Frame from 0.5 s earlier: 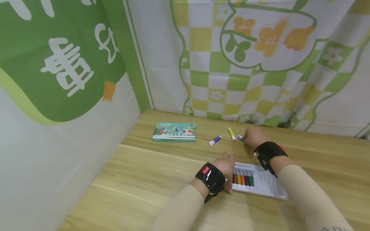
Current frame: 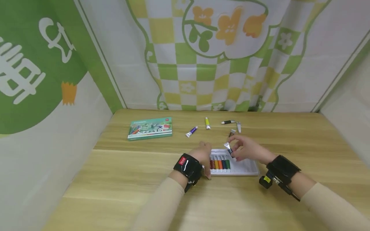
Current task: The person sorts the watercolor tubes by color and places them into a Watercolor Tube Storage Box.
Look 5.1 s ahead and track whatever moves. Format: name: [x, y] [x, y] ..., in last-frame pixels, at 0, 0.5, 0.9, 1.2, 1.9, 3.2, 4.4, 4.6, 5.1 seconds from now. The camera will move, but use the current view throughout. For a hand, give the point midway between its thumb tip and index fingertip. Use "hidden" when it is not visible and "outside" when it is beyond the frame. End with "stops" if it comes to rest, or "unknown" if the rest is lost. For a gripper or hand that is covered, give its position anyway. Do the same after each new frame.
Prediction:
dark green paint tube: [230, 151] [232, 162] stops
dark brown paint tube: [232, 133] [232, 133] [232, 133] [232, 133] [232, 136] [236, 161] [235, 164] stops
right hand: [223, 147] [225, 163] [227, 163] [226, 164] [224, 139] [228, 157] [229, 165] [229, 160] [218, 126]

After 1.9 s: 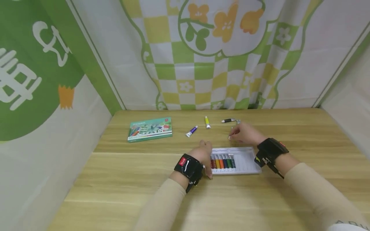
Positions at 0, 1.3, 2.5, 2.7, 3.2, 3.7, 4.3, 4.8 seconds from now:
dark brown paint tube: [232, 135] [237, 160] [236, 162] stops
lemon yellow paint tube: [207, 122] [207, 122] [207, 122] [207, 122] [207, 122] [209, 124] [217, 125] [241, 155]
right hand: [224, 138] [229, 156] [230, 164] [230, 159] [218, 124] [202, 123] [207, 127] [233, 149]

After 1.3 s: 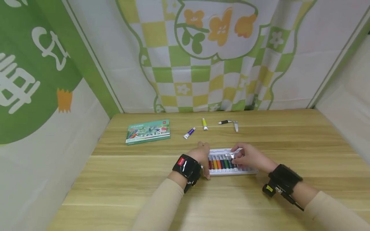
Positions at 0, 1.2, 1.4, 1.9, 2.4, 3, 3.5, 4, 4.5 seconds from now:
lemon yellow paint tube: [205, 123] [205, 123] [205, 123] [205, 123] [206, 125] [214, 127] [238, 156] [238, 162] [238, 163]
right hand: [226, 157] [227, 164] [227, 159] [215, 126] [199, 125] [204, 128] [230, 150] [230, 156] [232, 161]

